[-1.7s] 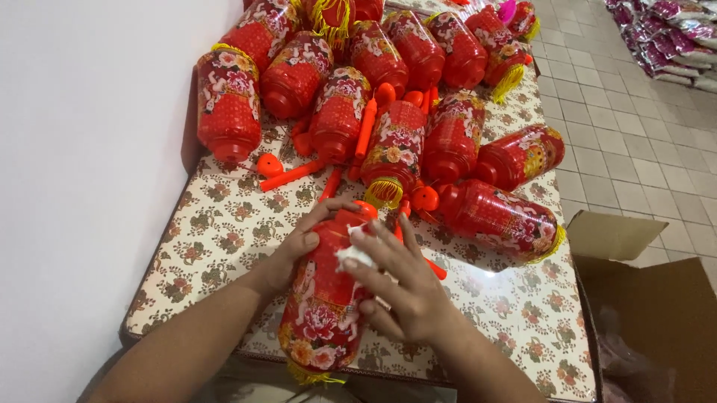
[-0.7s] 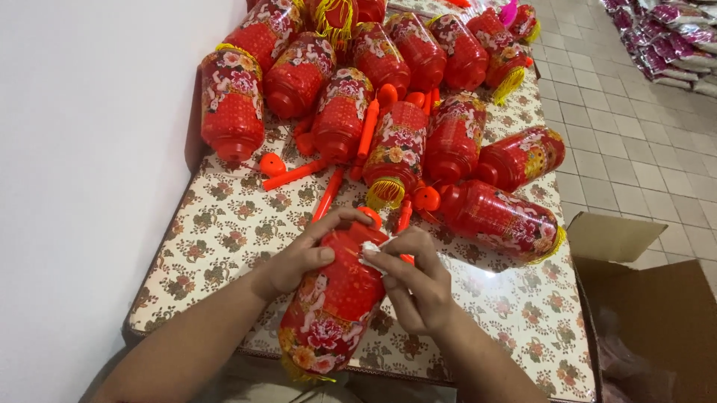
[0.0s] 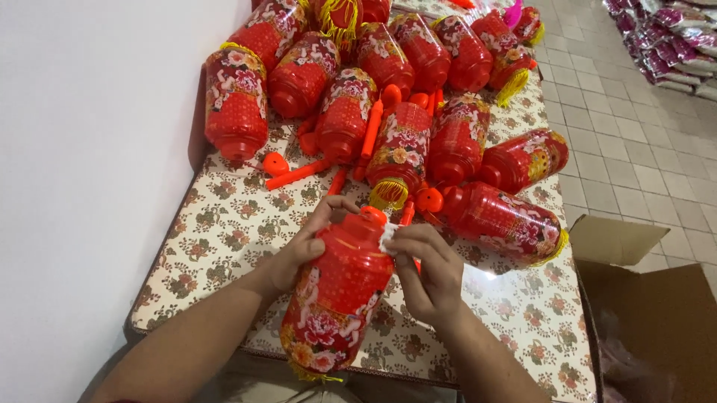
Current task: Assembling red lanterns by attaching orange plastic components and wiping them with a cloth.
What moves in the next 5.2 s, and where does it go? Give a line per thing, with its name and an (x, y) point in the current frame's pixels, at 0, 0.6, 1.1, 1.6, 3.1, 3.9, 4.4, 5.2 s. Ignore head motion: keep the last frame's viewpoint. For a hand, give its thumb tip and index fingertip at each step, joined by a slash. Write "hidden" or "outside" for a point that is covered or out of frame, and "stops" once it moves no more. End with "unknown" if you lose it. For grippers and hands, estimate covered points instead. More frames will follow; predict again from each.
red floral lantern with yellow tassel: (337, 296) (333, 280) (331, 282) (327, 281) (352, 282) (344, 260) (344, 275) (337, 291)
small white wiping cloth: (389, 237) (378, 264) (378, 268) (370, 271) (389, 251) (372, 265) (396, 246) (382, 251)
left hand: (320, 249)/(363, 213) (313, 232)/(340, 201) (305, 227)/(337, 197) (300, 222)/(336, 195) (344, 268)/(353, 218) (328, 245)/(361, 199) (347, 250)/(377, 200) (357, 268)/(380, 231)
right hand: (401, 250)/(384, 243) (385, 275)/(375, 275) (380, 277)/(387, 263) (369, 279)/(371, 276) (399, 262)/(391, 249) (379, 272)/(372, 274) (398, 255)/(391, 250) (397, 260)/(383, 253)

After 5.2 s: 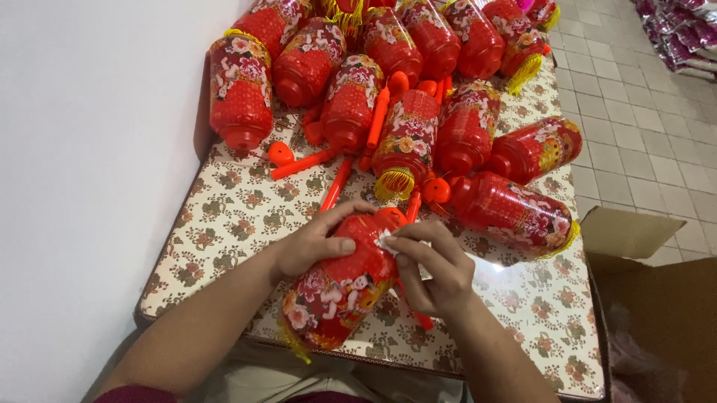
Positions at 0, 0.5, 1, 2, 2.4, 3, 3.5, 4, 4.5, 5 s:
red floral lantern with yellow tassel: (341, 280) (340, 278) (347, 264) (354, 245) (356, 246) (356, 248) (356, 249) (356, 250) (352, 266) (355, 269)
small white wiping cloth: (387, 241) (384, 242) (400, 215) (396, 237) (403, 229) (401, 235) (397, 239) (403, 225) (382, 247) (404, 214)
left hand: (360, 257)/(385, 221) (357, 261)/(378, 219) (335, 227)/(362, 190) (345, 247)/(347, 176) (346, 256)/(349, 180) (349, 260)/(357, 184) (348, 258)/(355, 184) (351, 257)/(358, 185) (360, 283)/(373, 205) (343, 269)/(379, 197)
right hand: (402, 250)/(387, 242) (405, 247)/(384, 240) (416, 227)/(401, 214) (393, 244)/(388, 248) (398, 238)/(396, 237) (404, 243)/(397, 239) (401, 243)/(393, 244) (405, 232)/(397, 232) (396, 258)/(378, 256) (416, 227)/(400, 219)

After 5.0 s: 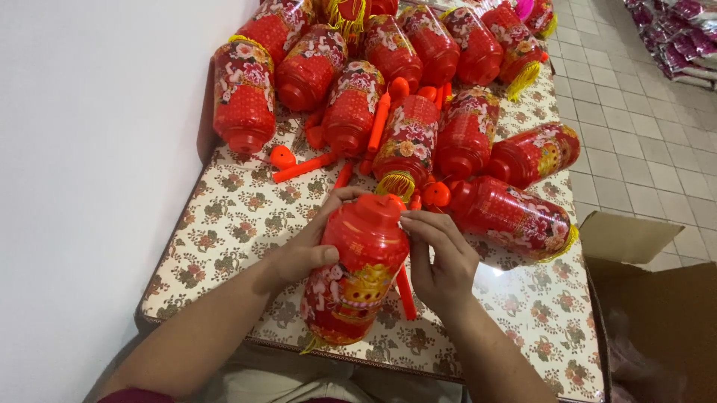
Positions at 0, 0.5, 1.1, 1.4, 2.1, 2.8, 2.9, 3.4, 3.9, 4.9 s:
red floral lantern with yellow tassel: (356, 269) (350, 269) (355, 265) (355, 268) (357, 258) (357, 253) (354, 248) (353, 247) (356, 255) (368, 252)
small white wiping cloth: (404, 215) (404, 231) (407, 225) (401, 234) (405, 218) (407, 214) (395, 232) stops
left hand: (345, 268)/(380, 199) (344, 254)/(376, 202) (348, 254)/(372, 202) (357, 275)/(375, 211) (353, 239)/(371, 196) (345, 229)/(367, 186) (344, 219)/(365, 180) (332, 205)/(355, 177) (344, 218)/(367, 193) (367, 271)/(358, 201)
right hand: (417, 228)/(400, 220) (411, 240)/(399, 238) (414, 232)/(401, 232) (411, 239)/(394, 241) (418, 226)/(398, 224) (417, 241)/(401, 222) (407, 251)/(390, 241) (399, 239)/(391, 236) (403, 239)/(394, 237) (404, 246)/(395, 240)

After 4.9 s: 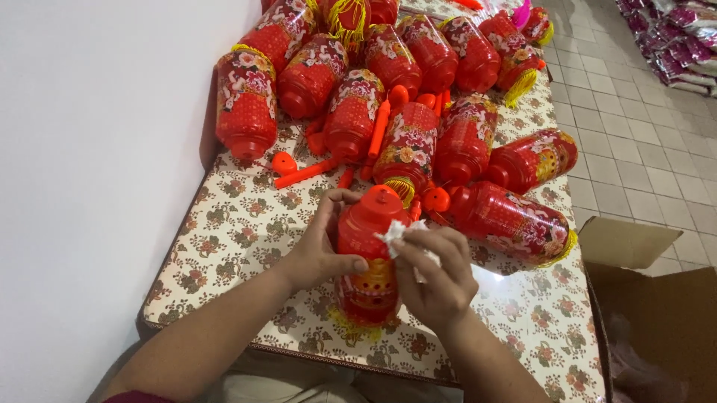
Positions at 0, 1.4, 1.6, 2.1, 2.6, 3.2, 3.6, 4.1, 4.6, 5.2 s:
red floral lantern with yellow tassel: (370, 257) (359, 267) (362, 264) (361, 268) (358, 272) (359, 273) (356, 268) (353, 261) stops
small white wiping cloth: (399, 235) (406, 217) (412, 216) (410, 219) (410, 227) (410, 222) (408, 225) (399, 234) (400, 235) (392, 226)
left hand: (369, 276)/(359, 207) (328, 241)/(365, 199) (336, 237)/(363, 200) (358, 260)/(367, 206) (355, 268)/(374, 208) (352, 264)/(375, 209) (347, 254)/(373, 205) (329, 213)/(362, 212) (344, 213)/(366, 186) (350, 214)/(369, 190)
right hand: (405, 252)/(396, 246) (417, 231)/(409, 216) (423, 228)/(415, 214) (425, 231)/(417, 216) (425, 243)/(404, 225) (424, 237)/(408, 226) (425, 239)/(409, 224) (403, 247)/(399, 232) (403, 241)/(401, 231) (403, 240)/(395, 232)

